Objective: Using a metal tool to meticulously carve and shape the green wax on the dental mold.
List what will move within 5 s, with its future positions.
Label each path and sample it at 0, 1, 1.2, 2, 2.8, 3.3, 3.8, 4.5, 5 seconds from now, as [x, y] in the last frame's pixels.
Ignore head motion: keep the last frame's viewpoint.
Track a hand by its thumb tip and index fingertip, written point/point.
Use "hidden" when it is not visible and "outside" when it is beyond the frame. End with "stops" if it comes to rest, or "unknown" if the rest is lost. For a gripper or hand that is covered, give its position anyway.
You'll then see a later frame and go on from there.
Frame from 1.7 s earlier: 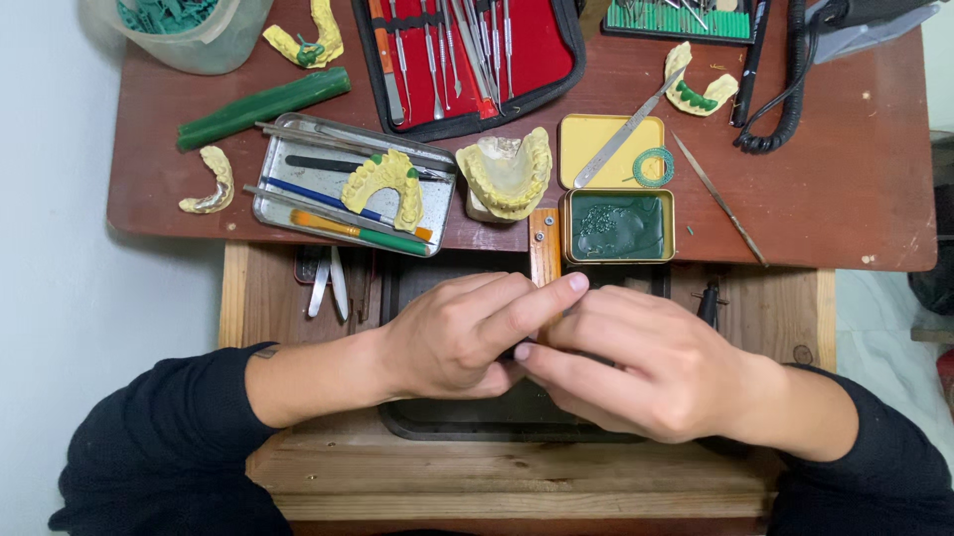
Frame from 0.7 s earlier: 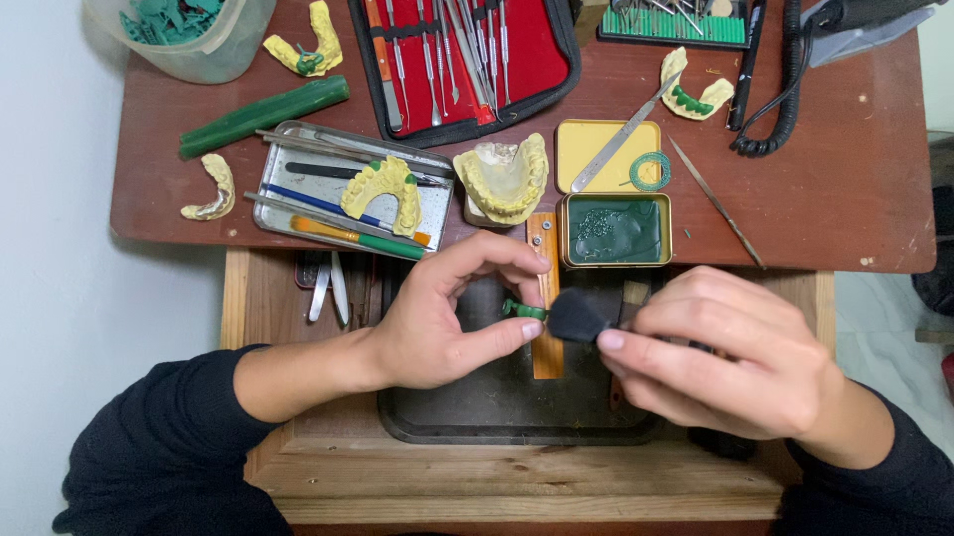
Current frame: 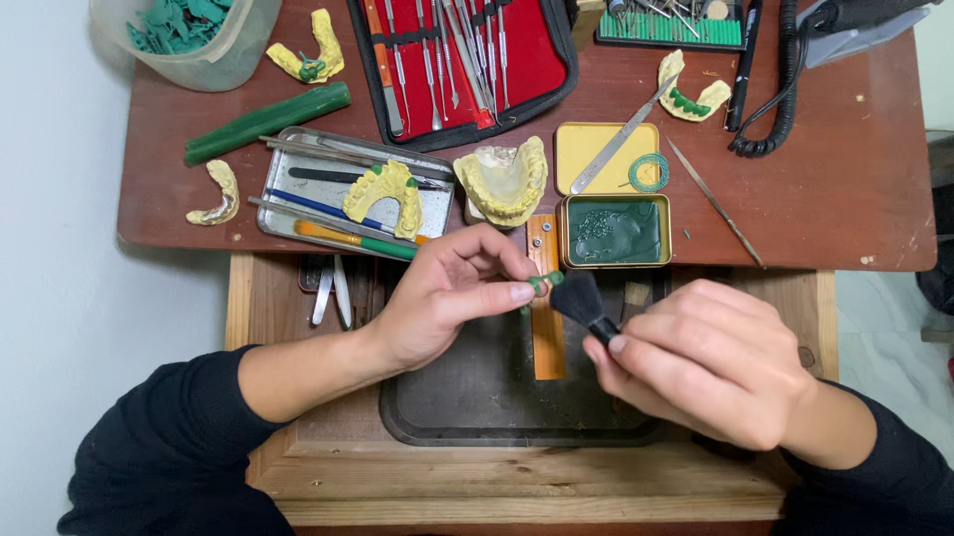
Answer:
green wax teeth pattern: [541, 286] [546, 295] [546, 296] [558, 295] [549, 295] [556, 304] [555, 307] [552, 308] [554, 315]
black soft dusting brush: [586, 308] [593, 289] [592, 292] [555, 339] [570, 323] [563, 353] [564, 349] [585, 335] [580, 339]
left hand: [529, 295]/[522, 277] [537, 306]/[530, 286] [537, 306]/[532, 286] [541, 312]/[534, 295] [534, 302]/[532, 278] [543, 315]/[536, 292] [533, 316]/[538, 282] [540, 339]/[541, 303] [541, 345]/[542, 312]
right hand: [586, 348]/[616, 342] [606, 324]/[629, 317] [610, 328]/[625, 317] [613, 392]/[596, 372] [611, 383]/[607, 359] [621, 413]/[588, 385] [600, 403]/[605, 386] [592, 373]/[626, 366] [589, 379]/[619, 369]

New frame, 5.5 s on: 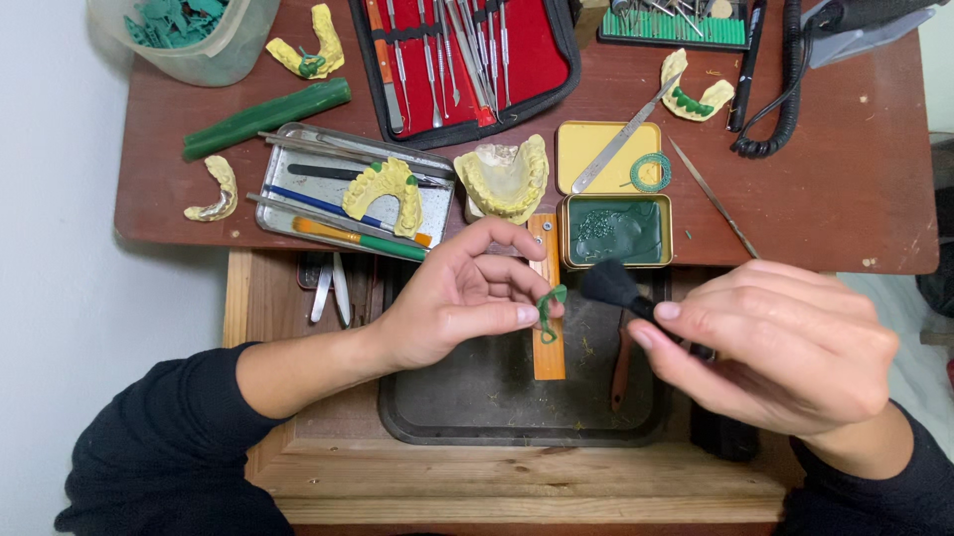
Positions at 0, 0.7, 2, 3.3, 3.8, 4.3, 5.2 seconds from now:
green wax teeth pattern: [550, 310] [542, 304] [541, 321] [644, 342] [695, 325] [675, 330] [594, 364]
black soft dusting brush: [622, 292] [573, 343] [804, 159] [812, 163] stops
large yellow dental mold: [501, 180] [501, 180] [501, 180] [503, 183] [545, 290] [577, 365] [580, 370]
left hand: [531, 319]/[537, 264] [533, 300]/[534, 258] [536, 319]/[538, 278] [482, 218]/[488, 195] [523, 313]/[536, 285] [560, 397]/[549, 368] [559, 388]/[541, 361]
right hand: [629, 322]/[671, 315] [607, 397]/[607, 372] [786, 183]/[809, 187] [644, 354]/[655, 327] [684, 339]/[697, 306] [720, 360]/[694, 320] [615, 386]/[613, 361]

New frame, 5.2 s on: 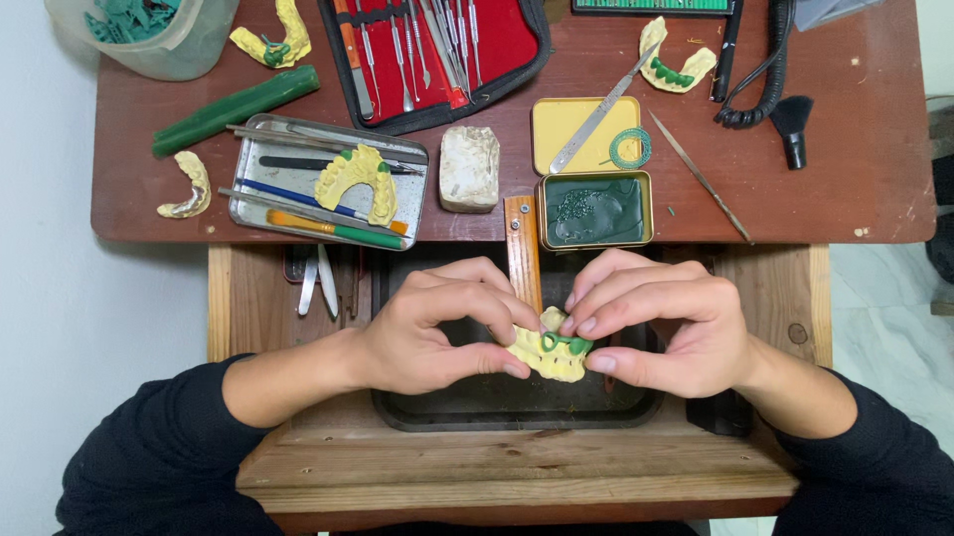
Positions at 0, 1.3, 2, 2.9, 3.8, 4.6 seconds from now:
left hand: [530, 369]/[512, 343] [518, 375]/[503, 341] [522, 371]/[537, 322] [525, 374]/[535, 330] [527, 398]/[533, 331] [525, 387]/[527, 339]
right hand: [585, 365]/[584, 340] [563, 375]/[581, 323] [577, 373]/[589, 328] [570, 358]/[584, 307] [569, 368]/[567, 328] [573, 382]/[577, 325]

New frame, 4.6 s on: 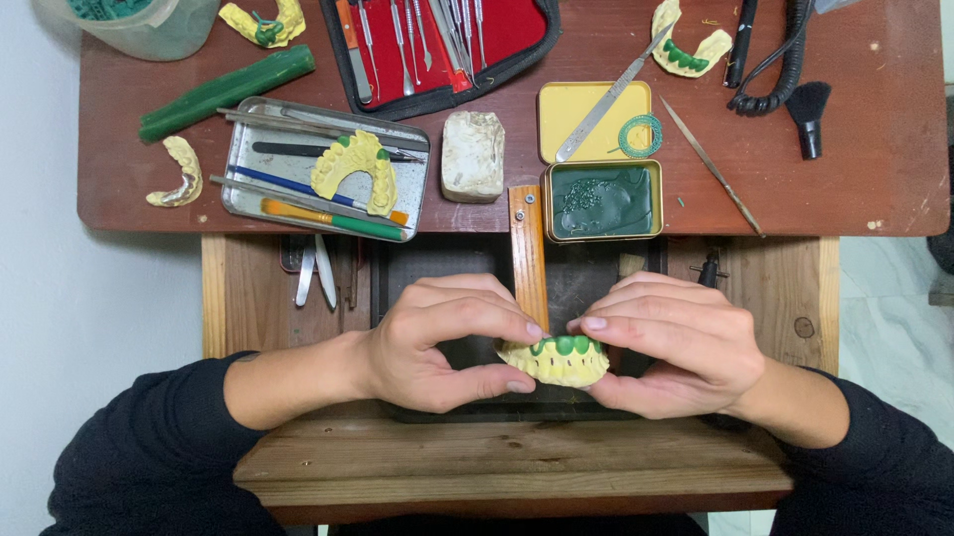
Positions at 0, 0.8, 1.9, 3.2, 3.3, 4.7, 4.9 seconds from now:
green wax teeth pattern: [565, 345] [561, 346] [553, 349] [555, 357] [561, 355] [550, 358] [550, 358]
large yellow dental mold: [555, 363] [567, 362] [554, 365] [560, 379] [564, 380] [563, 332] [563, 332]
left hand: [532, 386]/[535, 337] [537, 383]/[552, 330] [536, 396]/[543, 335] [524, 428]/[549, 345] [528, 423]/[551, 346] [536, 412]/[549, 366] [534, 415]/[548, 368]
right hand: [581, 382]/[586, 323] [578, 376]/[593, 326] [576, 381]/[581, 330] [582, 402]/[579, 331] [583, 407]/[588, 335] [578, 379]/[593, 340] [579, 380]/[595, 341]

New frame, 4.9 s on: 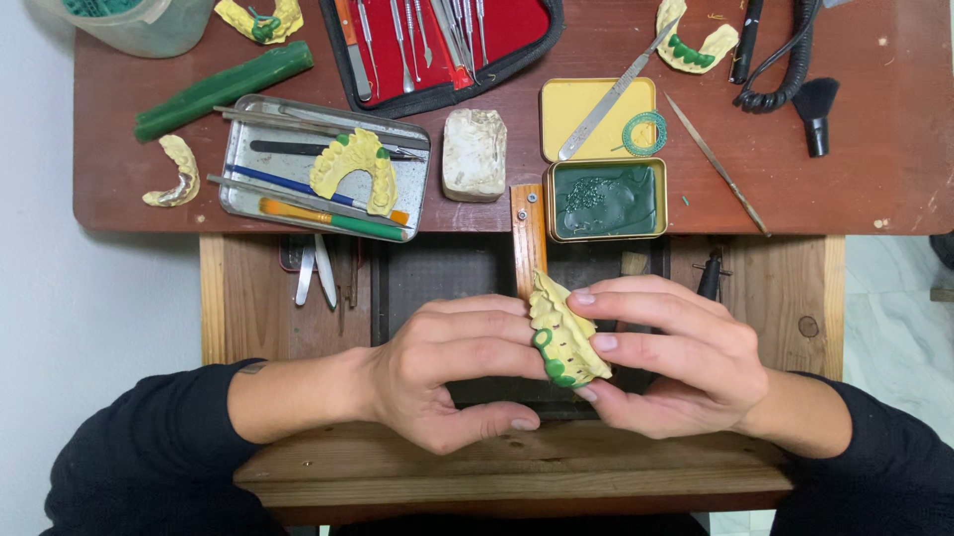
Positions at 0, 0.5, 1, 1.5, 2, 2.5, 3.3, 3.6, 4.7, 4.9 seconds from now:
green wax teeth pattern: [553, 362] [557, 352] [555, 341] [552, 345] [551, 380] hidden hidden [553, 365] stops
large yellow dental mold: [566, 335] [577, 328] [589, 324] [589, 323] [544, 338] [540, 321] [527, 328] [536, 332] [549, 337] [539, 339]
left hand: [537, 420]/[551, 373] [541, 420]/[543, 362] [546, 419]/[556, 366] [544, 401]/[549, 367] [517, 376]/[520, 337] [518, 352]/[529, 347] [536, 374]/[536, 362] [537, 378]/[528, 336] [539, 374]/[533, 321] [537, 380]/[523, 329]
right hand: [583, 383]/[599, 344] [579, 379]/[607, 334] [587, 380]/[610, 341] [584, 378]/[606, 343] [593, 384]/[570, 300] [588, 360]/[573, 258] [580, 350]/[560, 266] [581, 368]/[563, 301] [582, 363]/[587, 307] [578, 362]/[586, 308]

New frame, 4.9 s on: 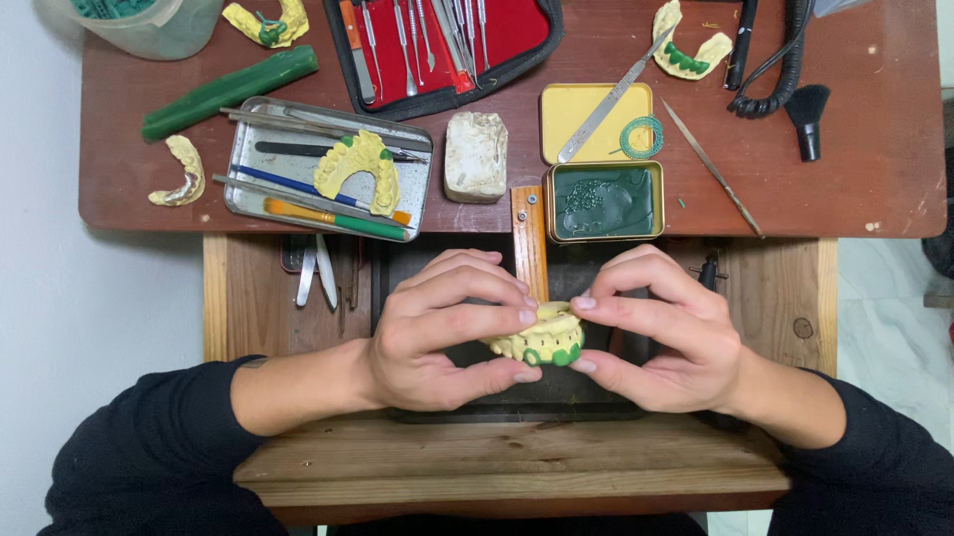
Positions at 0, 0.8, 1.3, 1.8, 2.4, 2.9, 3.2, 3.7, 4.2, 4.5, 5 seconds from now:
green wax teeth pattern: [556, 356] [556, 362] [581, 362] [584, 368] [557, 354] [510, 310] [503, 326] [503, 325] [503, 327] [507, 333] [513, 341]
large yellow dental mold: [540, 335] [532, 335] [539, 364] [541, 374] [524, 344] [479, 291] [462, 321] [462, 322] [460, 328] [464, 338] [471, 354]
left hand: [538, 375]/[524, 324] [540, 387]/[529, 340] [539, 417]/[553, 333] [526, 361]/[555, 341] [541, 381]/[560, 311] [516, 332]/[499, 276] [517, 343]/[487, 302] [514, 346]/[489, 301] [501, 340]/[493, 299] [490, 337]/[501, 310] [486, 337]/[494, 311]
right hand: [578, 358]/[586, 305] [580, 352]/[580, 348] [583, 359]/[593, 342] [578, 362]/[588, 345] [569, 360]/[575, 342] [892, 262]/[904, 270] [838, 271]/[827, 261] [867, 257]/[858, 248] [855, 251]/[850, 242] [851, 257]/[847, 248] [867, 346]/[889, 340]

